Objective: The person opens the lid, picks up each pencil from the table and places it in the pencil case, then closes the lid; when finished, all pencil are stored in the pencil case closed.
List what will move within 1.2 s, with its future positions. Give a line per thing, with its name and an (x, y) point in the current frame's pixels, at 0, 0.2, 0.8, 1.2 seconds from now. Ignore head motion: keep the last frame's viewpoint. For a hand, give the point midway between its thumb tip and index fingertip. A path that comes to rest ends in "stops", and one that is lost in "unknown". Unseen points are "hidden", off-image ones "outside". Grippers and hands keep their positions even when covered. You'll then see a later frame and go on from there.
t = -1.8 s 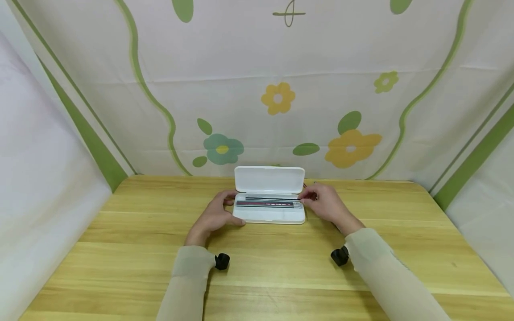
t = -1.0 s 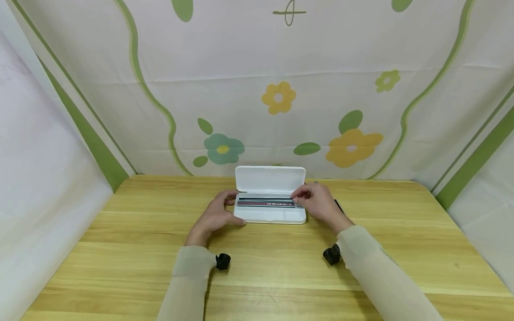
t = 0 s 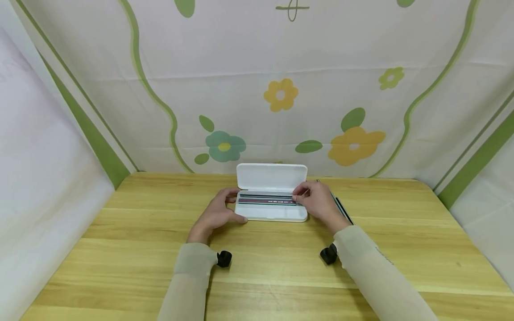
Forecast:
right hand: (294, 198) (295, 197) (316, 195) (328, 205)

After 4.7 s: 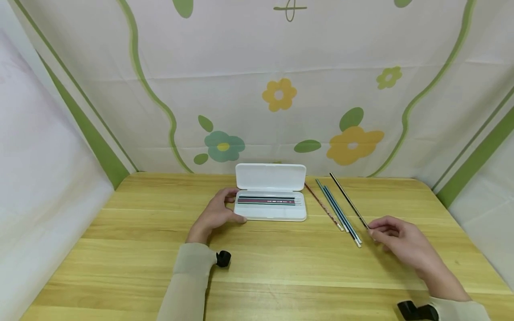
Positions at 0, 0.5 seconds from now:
black striped pencil: (352, 206) (334, 199)
right hand: (371, 231) (355, 222)

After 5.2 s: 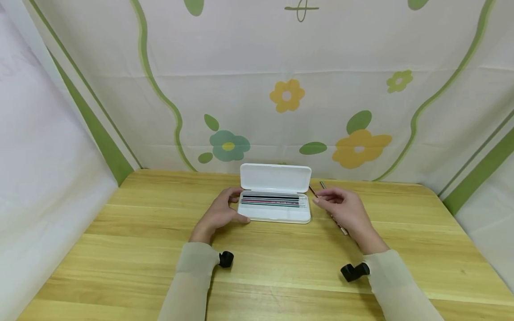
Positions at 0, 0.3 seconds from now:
right hand: (317, 198) (327, 202)

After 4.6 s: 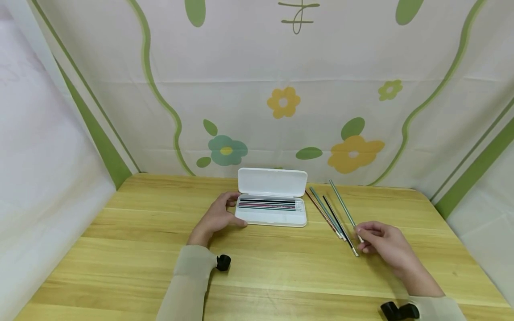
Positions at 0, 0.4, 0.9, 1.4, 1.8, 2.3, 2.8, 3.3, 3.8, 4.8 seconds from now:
teal pencil: (346, 211) (340, 209) (314, 199) (286, 197) (274, 205) (269, 207) stops
right hand: (358, 231) (354, 231) (337, 220) (315, 207) (303, 208) (297, 206) (292, 209) (292, 210) (296, 205) (342, 227)

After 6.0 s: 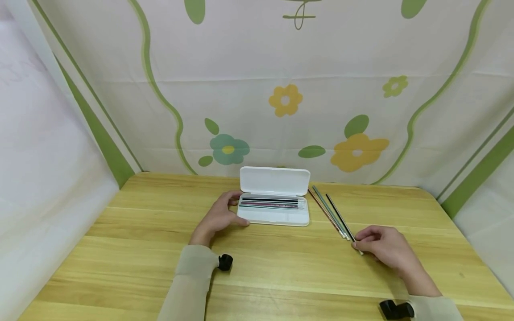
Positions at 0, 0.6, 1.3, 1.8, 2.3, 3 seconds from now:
dark blue pencil: (344, 224) (345, 223) (344, 224) (346, 218) (347, 211) (335, 206)
right hand: (357, 243) (358, 244) (359, 244) (361, 240) (362, 234) (355, 229)

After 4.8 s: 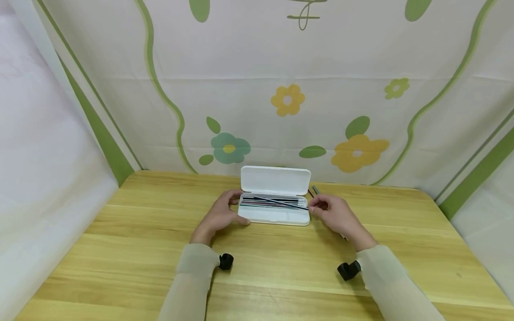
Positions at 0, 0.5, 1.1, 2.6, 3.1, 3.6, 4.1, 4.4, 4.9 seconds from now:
dark blue pencil: (284, 203) (273, 203) stops
teal pencil: hidden hidden hidden (331, 213) (331, 213) (331, 214) (332, 214) (334, 210) (332, 202)
right hand: (310, 210) (297, 205) (297, 205) (339, 219) (341, 225) (341, 229) (341, 229) (343, 225) (343, 218)

